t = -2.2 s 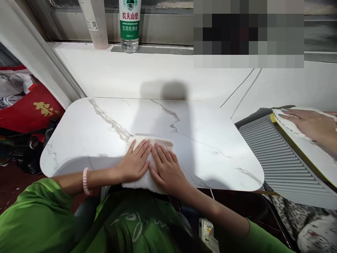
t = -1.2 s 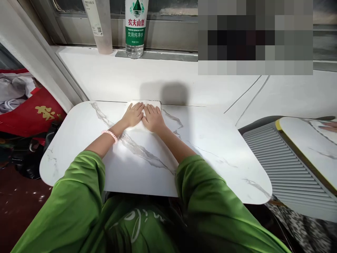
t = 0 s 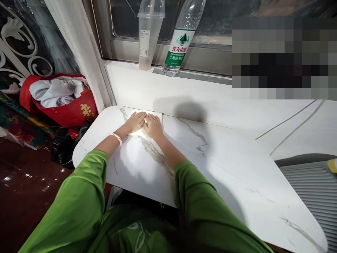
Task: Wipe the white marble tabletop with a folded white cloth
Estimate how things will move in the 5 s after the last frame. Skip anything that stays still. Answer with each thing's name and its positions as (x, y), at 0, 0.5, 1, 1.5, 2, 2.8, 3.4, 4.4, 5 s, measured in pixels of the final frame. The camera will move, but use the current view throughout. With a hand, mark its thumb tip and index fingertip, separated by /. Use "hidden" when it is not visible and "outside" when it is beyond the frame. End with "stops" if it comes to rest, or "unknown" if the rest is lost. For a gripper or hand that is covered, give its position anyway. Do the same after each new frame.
folded white cloth: (144, 124) (137, 139) (94, 157) (120, 118) (126, 128) (142, 139) (156, 130) (181, 139) (188, 140)
left hand: (143, 121)/(146, 115) (135, 136)/(139, 127) (92, 153)/(100, 140) (121, 115)/(125, 110) (126, 125)/(129, 118) (141, 136)/(145, 128) (155, 127)/(158, 119) (184, 134)/(184, 126) (189, 135)/(190, 128)
right hand: (146, 124)/(145, 117) (135, 139)/(138, 128) (90, 158)/(97, 142) (120, 118)/(124, 110) (126, 128)/(128, 119) (141, 141)/(144, 129) (157, 130)/(157, 121) (184, 136)/(182, 128) (190, 138)/(187, 129)

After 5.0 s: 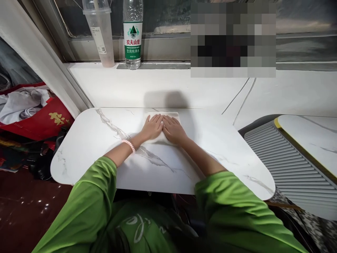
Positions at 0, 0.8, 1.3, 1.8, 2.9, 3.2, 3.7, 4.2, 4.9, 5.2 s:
folded white cloth: (163, 129) (197, 161) (180, 121) (204, 147) (211, 123) (210, 120) (209, 149) (204, 174) (189, 120) (189, 123)
left hand: (162, 123)/(162, 117) (200, 158)/(199, 144) (182, 117)/(179, 109) (210, 147)/(204, 133) (216, 120)/(212, 111) (214, 118)/(210, 110) (212, 148)/(210, 136) (210, 174)/(207, 157) (194, 117)/(193, 111) (192, 123)/(191, 114)
right hand: (164, 126)/(161, 118) (200, 156)/(197, 141) (184, 116)/(180, 110) (210, 145)/(202, 136) (217, 119)/(210, 113) (216, 116)/(209, 110) (214, 147)/(208, 135) (211, 170)/(205, 153) (196, 116)/(191, 112) (195, 121)/(189, 116)

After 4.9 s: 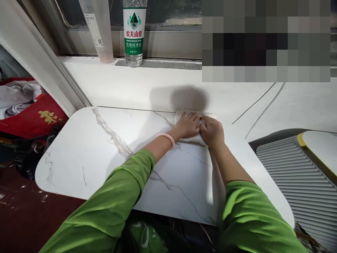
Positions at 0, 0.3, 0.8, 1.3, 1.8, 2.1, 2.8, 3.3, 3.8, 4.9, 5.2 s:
folded white cloth: (194, 127) (193, 132) (184, 196) (178, 155) (172, 122) (170, 131) (154, 177) (157, 121) (152, 139) (142, 118) (139, 125)
left hand: (199, 125)/(199, 117) (197, 132)/(196, 122) (193, 202)/(193, 177) (181, 155)/(183, 140) (172, 120)/(175, 112) (172, 131)/(173, 121) (158, 178)/(162, 159) (157, 120)/(160, 112) (154, 139)/(156, 128) (142, 116)/(145, 108) (139, 124)/(141, 115)
right hand: (202, 124)/(197, 119) (200, 130)/(194, 123) (194, 197)/(191, 177) (185, 153)/(183, 141) (176, 119)/(175, 112) (175, 130)/(173, 121) (161, 176)/(159, 158) (162, 119)/(160, 112) (157, 137)/(158, 128) (147, 115)/(145, 109) (144, 123)/(142, 116)

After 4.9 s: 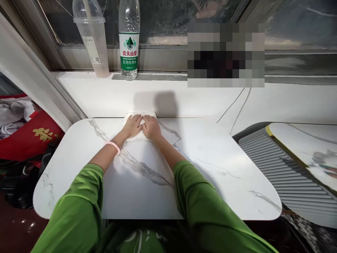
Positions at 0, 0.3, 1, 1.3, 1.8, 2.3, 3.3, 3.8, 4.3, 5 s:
folded white cloth: (141, 126) (139, 134) (129, 189) (124, 138) (121, 132) (88, 187) (101, 133) (108, 194) (121, 138) (144, 183)
left hand: (141, 124)/(143, 117) (139, 133)/(140, 124) (130, 188)/(130, 169) (122, 138)/(125, 128) (119, 132)/(121, 123) (86, 187)/(90, 168) (100, 135)/(103, 125) (110, 194)/(110, 173) (120, 138)/(122, 128) (146, 180)/(146, 163)
right hand: (145, 123)/(143, 117) (144, 130)/(140, 124) (133, 186)/(129, 169) (126, 136)/(125, 129) (123, 131)/(123, 123) (88, 186)/(89, 167) (103, 132)/(103, 124) (112, 194)/(108, 174) (124, 136)/(122, 128) (148, 180)/(144, 163)

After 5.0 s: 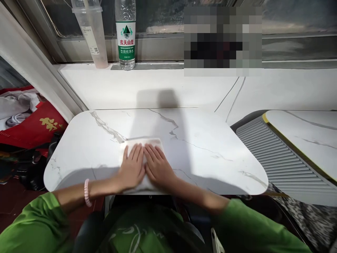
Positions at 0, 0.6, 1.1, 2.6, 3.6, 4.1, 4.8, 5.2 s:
folded white cloth: (142, 165) (146, 125) (155, 129) (206, 117) (209, 163) (191, 124) (186, 122) (184, 160)
left hand: (144, 162)/(144, 148) (146, 125)/(147, 117) (156, 127)/(156, 118) (211, 114)/(208, 107) (215, 163)/(211, 149) (194, 121)/(192, 113) (190, 119)/(187, 112) (187, 159)/(184, 144)
right hand: (145, 162)/(142, 148) (149, 124)/(146, 117) (159, 127)/(156, 119) (213, 115)/(207, 109) (217, 161)/(207, 149) (196, 120)/(190, 114) (192, 118)/(186, 113) (189, 158)/(180, 144)

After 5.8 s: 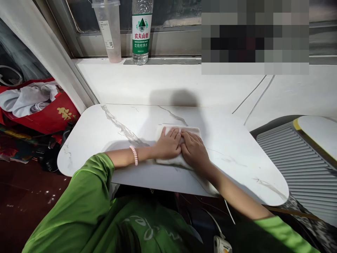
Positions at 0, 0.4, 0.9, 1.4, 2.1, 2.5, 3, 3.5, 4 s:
folded white cloth: (178, 146) (176, 117) (171, 137) (158, 158) (157, 114) (155, 128) (146, 164) (142, 120) (139, 124)
left hand: (180, 145)/(181, 132) (177, 113)/(178, 107) (172, 137)/(173, 125) (161, 157)/(162, 142) (158, 112)/(160, 106) (157, 127)/(158, 118) (148, 163)/(149, 148) (141, 119)/(144, 111) (138, 124)/(141, 115)
right hand: (183, 143)/(177, 134) (180, 113)/(176, 109) (175, 135)/(172, 126) (163, 155)/(159, 143) (162, 111)/(158, 106) (160, 125)/(156, 118) (150, 163)/(146, 148) (143, 118)/(143, 112) (142, 123)/(140, 116)

